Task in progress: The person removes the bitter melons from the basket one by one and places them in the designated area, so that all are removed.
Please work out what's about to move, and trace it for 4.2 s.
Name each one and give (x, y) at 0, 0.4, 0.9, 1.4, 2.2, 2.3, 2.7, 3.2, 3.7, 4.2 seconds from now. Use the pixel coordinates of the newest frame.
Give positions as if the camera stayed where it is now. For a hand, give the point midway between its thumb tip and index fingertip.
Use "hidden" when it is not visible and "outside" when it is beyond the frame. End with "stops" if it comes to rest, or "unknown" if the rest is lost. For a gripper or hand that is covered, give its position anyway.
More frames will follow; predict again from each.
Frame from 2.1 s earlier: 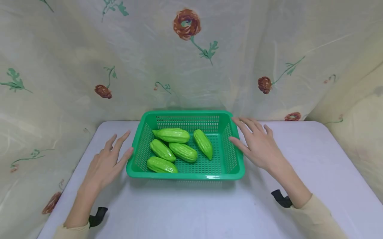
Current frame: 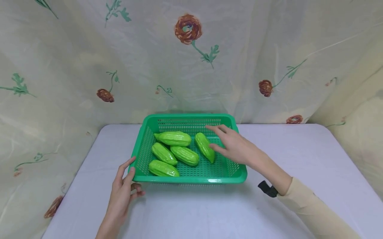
green bitter melon: (205, 147) (205, 147) (205, 147) (205, 147) (205, 147) (205, 147) (205, 147) (206, 148) (204, 140) (209, 134)
right hand: (211, 135) (209, 135) (206, 129) (200, 134) (196, 129) (196, 130) (200, 132) (201, 139) (199, 130) (207, 123)

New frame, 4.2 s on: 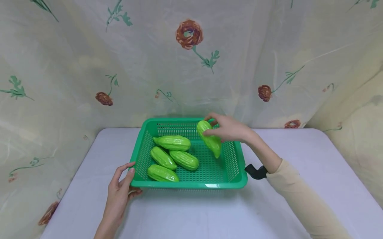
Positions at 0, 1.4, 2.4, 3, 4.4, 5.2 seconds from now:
green bitter melon: (209, 138) (243, 127) (250, 134) (247, 138) (242, 139) (241, 138)
right hand: (207, 127) (246, 117) (252, 125) (250, 129) (248, 129) (242, 131)

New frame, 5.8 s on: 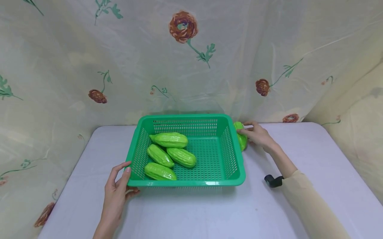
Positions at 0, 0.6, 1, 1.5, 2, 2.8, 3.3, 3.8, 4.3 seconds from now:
right hand: (242, 126) (242, 116) (230, 111) (211, 117) (196, 124) (181, 123) (179, 127) (180, 134) (180, 134)

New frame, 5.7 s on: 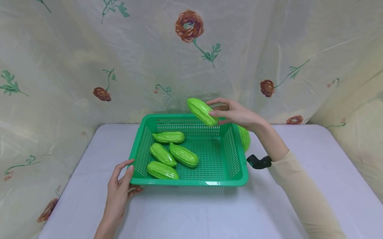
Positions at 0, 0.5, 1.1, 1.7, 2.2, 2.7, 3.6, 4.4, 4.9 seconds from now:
green bitter melon: (203, 112) (228, 107) (247, 107) (250, 115) (251, 120) (255, 126) (257, 135) stops
right hand: (211, 110) (236, 106) (253, 108) (256, 115) (257, 119) (259, 124) (262, 132) stops

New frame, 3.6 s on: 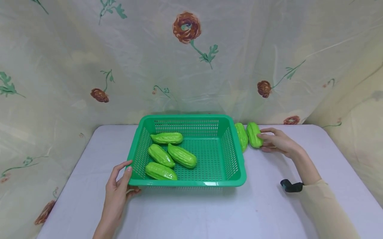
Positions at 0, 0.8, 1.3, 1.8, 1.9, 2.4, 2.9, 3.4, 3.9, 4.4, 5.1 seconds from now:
right hand: (259, 132) (260, 133) (260, 133) (261, 132) (261, 132) (262, 128) (252, 122) (237, 123) (220, 123) (205, 124) (193, 125)

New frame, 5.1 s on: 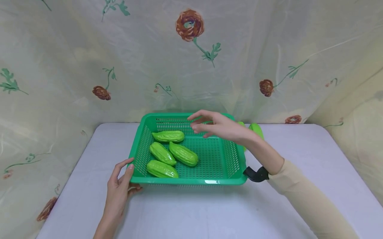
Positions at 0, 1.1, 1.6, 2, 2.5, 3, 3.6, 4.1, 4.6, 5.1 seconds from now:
green bitter melon: (184, 154) (184, 154) (184, 154) (184, 154) (184, 155) (184, 155) (183, 154) (185, 155) (188, 147) (204, 136)
right hand: (195, 124) (184, 133) (184, 140) (184, 144) (185, 146) (185, 146) (184, 145) (185, 146) (189, 138) (204, 127)

